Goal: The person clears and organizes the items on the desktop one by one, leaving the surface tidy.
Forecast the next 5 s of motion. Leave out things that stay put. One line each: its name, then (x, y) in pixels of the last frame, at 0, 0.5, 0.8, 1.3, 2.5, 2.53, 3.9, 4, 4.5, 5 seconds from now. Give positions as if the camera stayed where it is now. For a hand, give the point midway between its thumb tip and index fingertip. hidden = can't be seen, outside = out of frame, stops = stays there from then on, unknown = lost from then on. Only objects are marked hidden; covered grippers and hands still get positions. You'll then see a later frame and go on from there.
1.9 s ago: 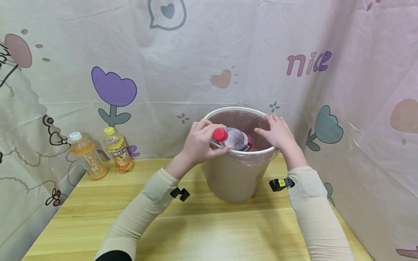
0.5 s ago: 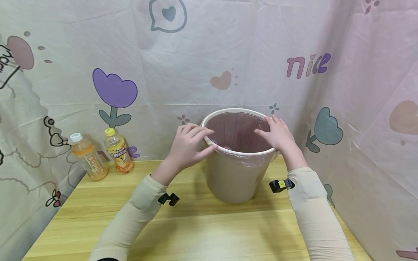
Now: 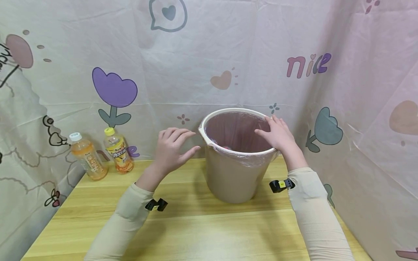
yellow-capped bottle with yellow label: (118, 151) (118, 151) (118, 151) (118, 151) (118, 151) (118, 151) (122, 152) (122, 152) (125, 152) (129, 154)
left hand: (192, 141) (172, 146) (158, 149) (138, 150) (106, 141) (105, 141) (106, 141) (107, 141) (113, 144) (121, 148)

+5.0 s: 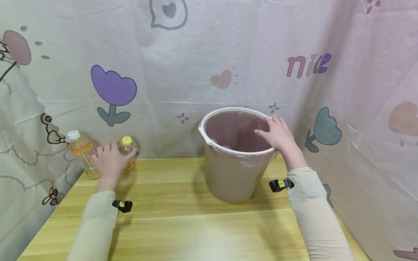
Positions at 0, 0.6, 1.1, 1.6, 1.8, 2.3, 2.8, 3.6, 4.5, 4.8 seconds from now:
yellow-capped bottle with yellow label: (129, 153) (138, 153) (146, 149) (154, 143) (159, 140) (167, 132) (174, 122) (193, 117) (211, 124) (212, 123)
left hand: (120, 146) (130, 149) (140, 146) (150, 142) (154, 138) (160, 129) (166, 121) (182, 121) (199, 128) (199, 127)

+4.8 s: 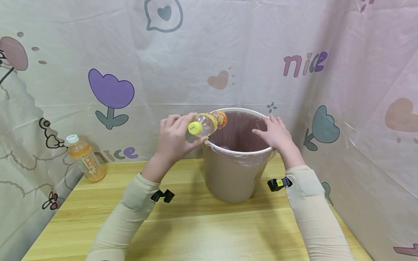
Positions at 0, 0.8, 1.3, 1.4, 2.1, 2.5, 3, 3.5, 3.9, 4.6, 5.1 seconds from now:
yellow-capped bottle with yellow label: (208, 123) (216, 125) (224, 141) stops
left hand: (196, 127) (203, 129) (202, 134) (201, 135) (194, 139) (182, 144) (154, 150) (122, 157) (100, 160) (74, 158) (68, 153)

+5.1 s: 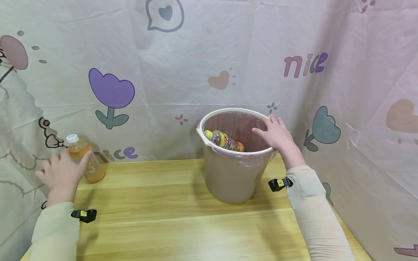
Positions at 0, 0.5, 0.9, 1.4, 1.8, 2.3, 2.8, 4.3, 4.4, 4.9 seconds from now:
white-capped orange drink bottle: (86, 159) (86, 159) (86, 159) (86, 159) (87, 160) (93, 160) (103, 162) (135, 157) (139, 155) (152, 146)
left hand: (68, 153) (66, 149) (67, 149) (68, 149) (72, 150) (80, 151) (95, 155) (133, 156) (136, 155) (151, 145)

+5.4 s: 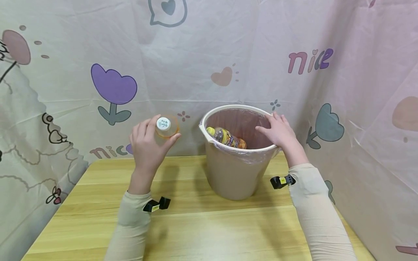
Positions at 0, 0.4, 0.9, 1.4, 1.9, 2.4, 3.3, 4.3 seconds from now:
white-capped orange drink bottle: (167, 128) (177, 118) (193, 116) (211, 119) (220, 129) (224, 132) (235, 132) hidden
left hand: (165, 127) (174, 117) (192, 116) (207, 123) (218, 133) (221, 135) (233, 131) unknown

